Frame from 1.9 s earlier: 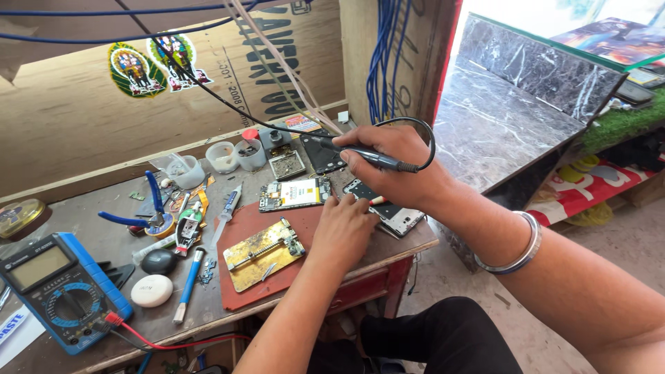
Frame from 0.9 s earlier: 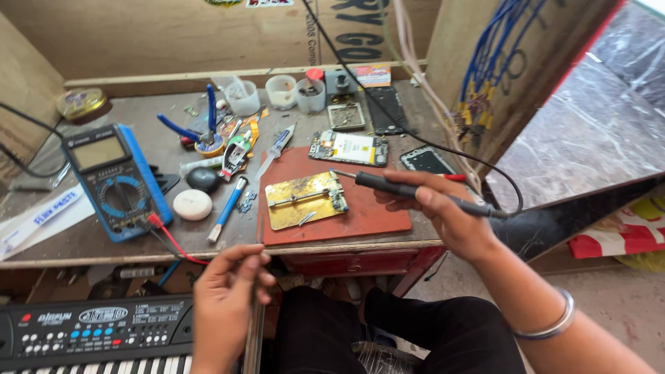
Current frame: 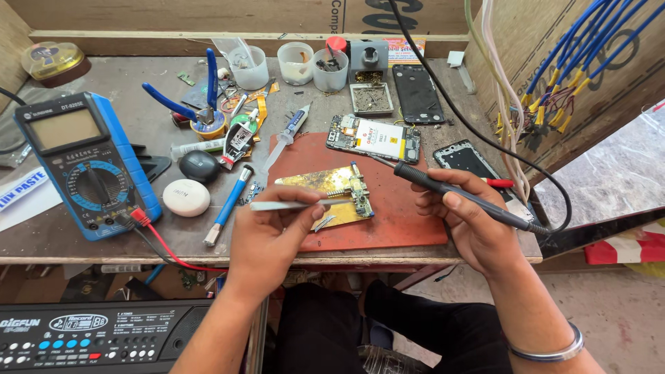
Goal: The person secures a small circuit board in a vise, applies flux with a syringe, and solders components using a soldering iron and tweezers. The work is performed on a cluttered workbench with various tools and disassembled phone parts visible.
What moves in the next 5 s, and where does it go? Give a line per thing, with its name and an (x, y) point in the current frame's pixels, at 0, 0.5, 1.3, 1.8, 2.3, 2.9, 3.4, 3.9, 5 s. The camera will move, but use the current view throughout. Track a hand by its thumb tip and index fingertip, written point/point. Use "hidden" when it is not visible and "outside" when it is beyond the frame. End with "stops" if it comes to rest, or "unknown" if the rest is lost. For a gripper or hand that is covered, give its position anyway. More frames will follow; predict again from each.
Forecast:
metal tweezers: (297, 205) (288, 242) (269, 241) (251, 248) (279, 233) (289, 246) (309, 230) (315, 228) (322, 221)
left hand: (317, 213)/(315, 202) (304, 244)/(279, 206) (260, 239)/(274, 213) (265, 241)/(253, 242) (276, 231)/(283, 221) (289, 253)/(294, 234) (300, 236)/(308, 222) (307, 235)/(315, 221) (306, 229)/(321, 216)
right hand: (452, 198)/(433, 173) (453, 199)/(434, 174) (451, 199)/(432, 176) (450, 199)/(431, 176) (450, 200)/(430, 177) (449, 200)/(431, 178) (449, 200)/(431, 177) (449, 200)/(430, 179) (429, 216)/(429, 185)

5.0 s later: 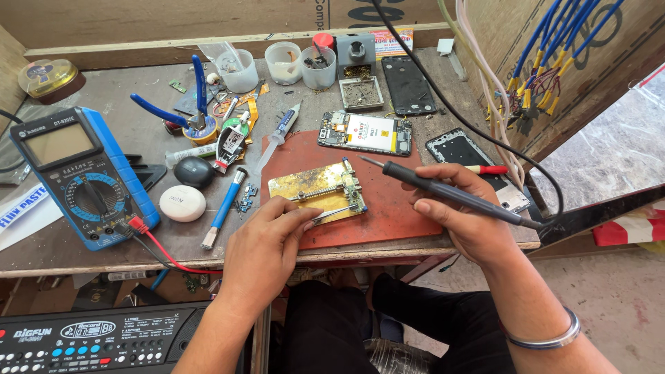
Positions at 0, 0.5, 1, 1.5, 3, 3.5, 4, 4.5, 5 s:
grey corded soldering iron: (449, 192) (462, 192) (463, 212) (465, 214) (463, 220) (478, 202) (470, 202) stops
right hand: (423, 206)/(421, 174) (441, 191)/(418, 169) (404, 212)/(403, 202) (401, 218)/(396, 206) (400, 224)/(394, 213) (413, 198)/(417, 189) (402, 213)/(404, 199) stops

